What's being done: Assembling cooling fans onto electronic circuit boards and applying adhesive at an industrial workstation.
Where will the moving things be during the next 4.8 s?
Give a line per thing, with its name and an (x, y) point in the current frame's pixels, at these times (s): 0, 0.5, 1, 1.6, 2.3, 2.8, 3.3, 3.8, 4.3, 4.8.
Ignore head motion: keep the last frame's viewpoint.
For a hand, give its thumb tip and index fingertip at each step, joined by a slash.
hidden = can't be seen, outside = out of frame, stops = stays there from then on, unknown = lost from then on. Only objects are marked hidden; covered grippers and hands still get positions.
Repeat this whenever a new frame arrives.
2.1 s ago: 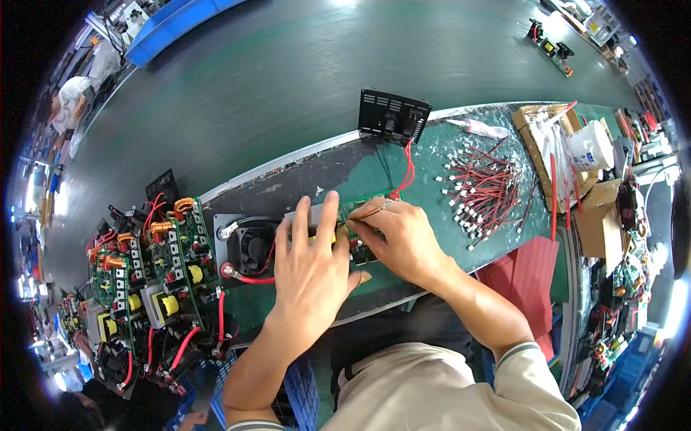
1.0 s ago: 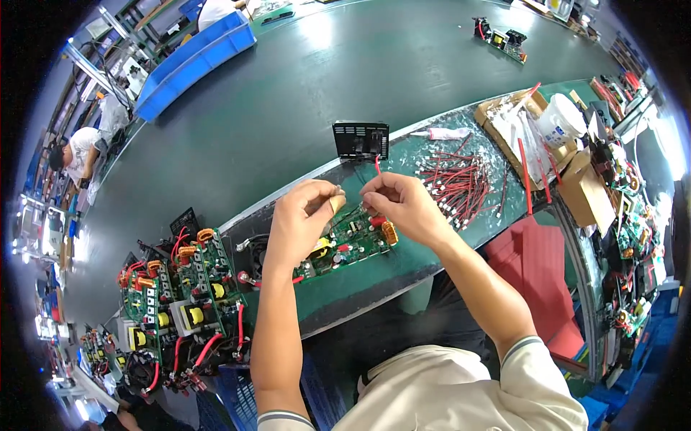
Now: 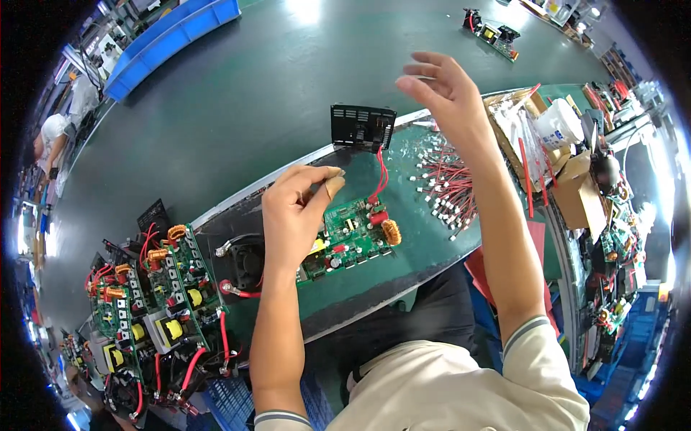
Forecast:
black vented end panel: (363, 127) (362, 132) (434, 153) (415, 140) (427, 159) (392, 168) (385, 161) (378, 169) (382, 165) (370, 173)
left hand: (339, 186)/(336, 174) (340, 188)/(336, 174) (342, 184)/(339, 172) (350, 189)/(347, 178) (361, 194)/(362, 182) (365, 203)/(368, 191) (362, 201)/(365, 188) (352, 204)/(358, 194) (357, 204)/(363, 189) (345, 206)/(357, 192)
right hand: (402, 78)/(413, 57) (337, 132)/(341, 104) (435, 171)/(443, 162) (432, 125)/(413, 117) (423, 185)/(422, 179) (393, 200)/(398, 178) (386, 198)/(382, 184) (375, 213)/(377, 185) (384, 202)/(380, 188) (378, 208)/(380, 178)

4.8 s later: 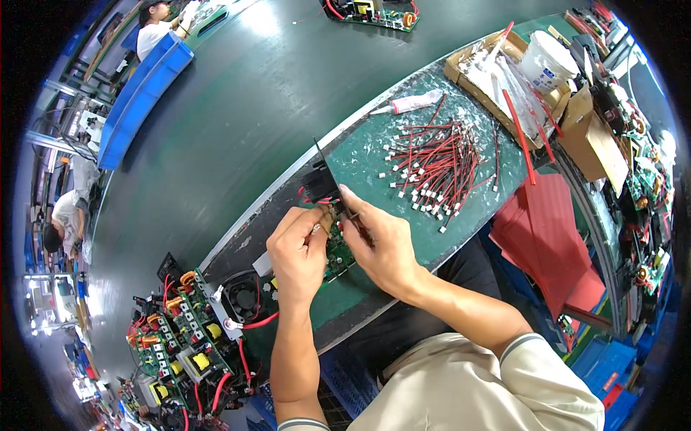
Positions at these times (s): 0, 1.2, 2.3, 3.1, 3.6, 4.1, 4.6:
green circuit board with fan: (335, 259) (335, 259) (335, 259) (323, 254) (328, 255) (300, 260) (300, 260)
black vented end panel: (328, 185) (332, 159) (318, 172) (324, 164) stops
red-handled glue brush: (519, 134) (519, 134) (519, 134) (519, 134) (519, 134) (519, 134) (532, 102)
left hand: (317, 224)/(323, 208) (319, 197)/(314, 185) (315, 206)/(317, 195) (346, 273)/(303, 226) (338, 271)/(297, 225) (279, 269)/(233, 235) (205, 237)/(196, 227)
right hand: (349, 218)/(343, 187) (341, 169)/(348, 159) (346, 198)/(338, 173) (367, 262)/(336, 213) (357, 263)/(336, 216) (423, 274)/(423, 231) (520, 102)/(522, 91)

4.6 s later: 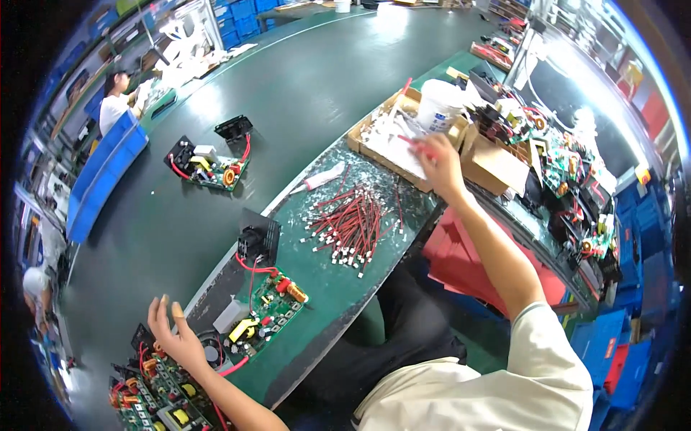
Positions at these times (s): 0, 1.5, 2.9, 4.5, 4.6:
green circuit board with fan: (250, 323) (250, 323) (266, 318) (264, 328) (263, 328)
red-handled glue brush: (421, 149) (461, 129) (333, 314) (332, 330) (332, 334)
left hand: (172, 307)/(163, 299) (183, 309)/(174, 299) (256, 294)/(231, 268) stops
right hand: (413, 151)/(415, 141) (436, 134)/(435, 133) (314, 314)/(299, 312) (318, 318)/(308, 318) (320, 321)/(310, 323)

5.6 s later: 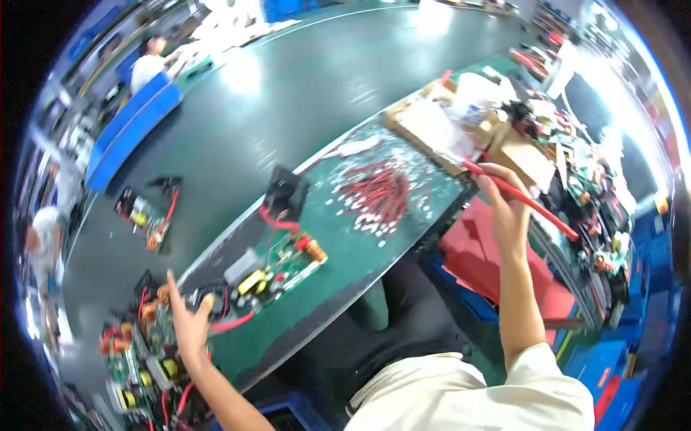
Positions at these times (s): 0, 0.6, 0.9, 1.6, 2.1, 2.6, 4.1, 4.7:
green circuit board with fan: (259, 280) (208, 159) (216, 132) (130, 229) stops
black vented end panel: (286, 194) (226, 104) (237, 105) (146, 190) stops
red-handled glue brush: (513, 194) (466, 182) (456, 157) (445, 135) (452, 157) stops
green circuit board with fan: (144, 218) (144, 218) (144, 218) (126, 241) (123, 224) (288, 256) (268, 270) (275, 284)
left hand: (209, 299)/(170, 269) (145, 154)/(123, 140) (184, 136)/(156, 132) (126, 226)/(95, 225) (156, 215)/(68, 161) (311, 250)/(248, 219) (265, 238)/(252, 216) (274, 242)/(260, 217)
right hand: (483, 179)/(481, 166) (464, 159)/(456, 146) (473, 156)/(461, 138) (464, 162)/(454, 146) (479, 211)/(471, 187) (366, 245)/(352, 227) (252, 167)/(250, 163) (196, 262)/(242, 264)

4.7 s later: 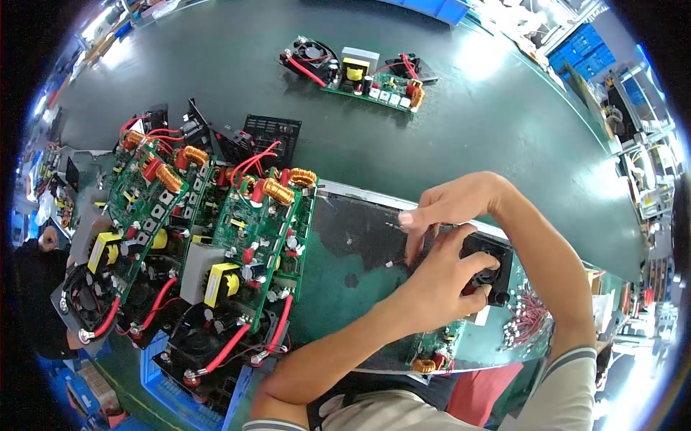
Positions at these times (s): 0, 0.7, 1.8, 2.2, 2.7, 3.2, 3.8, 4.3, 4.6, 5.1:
green circuit board with fan: (448, 329) (437, 315) (441, 306) (441, 303) (447, 303) (448, 302) (451, 295) (446, 299) (463, 310) (463, 310)
left hand: (479, 293)/(492, 262) (460, 265)/(465, 245) (491, 255)/(490, 232) (493, 240)/(485, 228) (463, 257)/(490, 219) (497, 281)/(518, 258) outside/(550, 418) (457, 243)/(467, 232) (406, 152)/(402, 131) (416, 81)/(431, 75)
right hand: (396, 218)/(415, 259) (491, 257)/(481, 262) (485, 263)/(483, 255) (484, 269)/(478, 271) (484, 270)/(480, 270) (491, 272)/(489, 273) (487, 271)/(483, 271) (488, 270)/(482, 267) (516, 309)/(524, 282) (376, 401)/(359, 357)

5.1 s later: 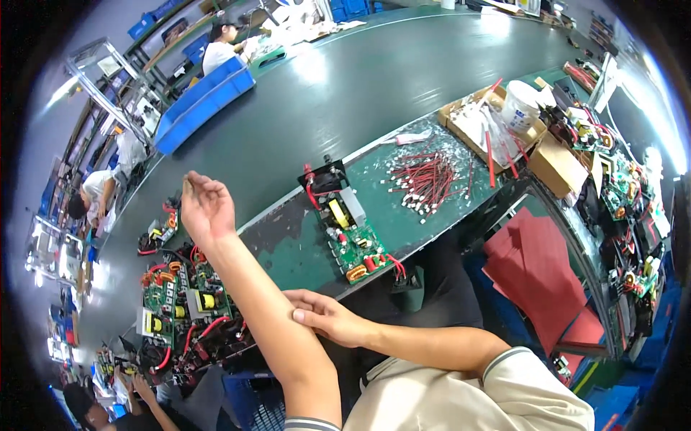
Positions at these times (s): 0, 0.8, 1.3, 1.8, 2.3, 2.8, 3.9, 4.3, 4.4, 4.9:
left hand: (182, 181)/(186, 173) (267, 158)/(266, 151) (340, 176)/(350, 162) (302, 188)/(296, 176) (312, 187)/(314, 180) (311, 182)/(315, 177) (292, 186)/(294, 187) (269, 177)/(272, 178) (262, 164)/(265, 163) (326, 191)/(316, 174)
right hand: (293, 312)/(275, 294) (368, 280)/(362, 269) (377, 186)/(370, 177) (380, 206)/(373, 197) (374, 227)/(372, 211) (366, 229)/(367, 212) (378, 213)/(374, 207) (312, 312)/(298, 323) (316, 338)/(301, 355) (363, 192)/(358, 188)

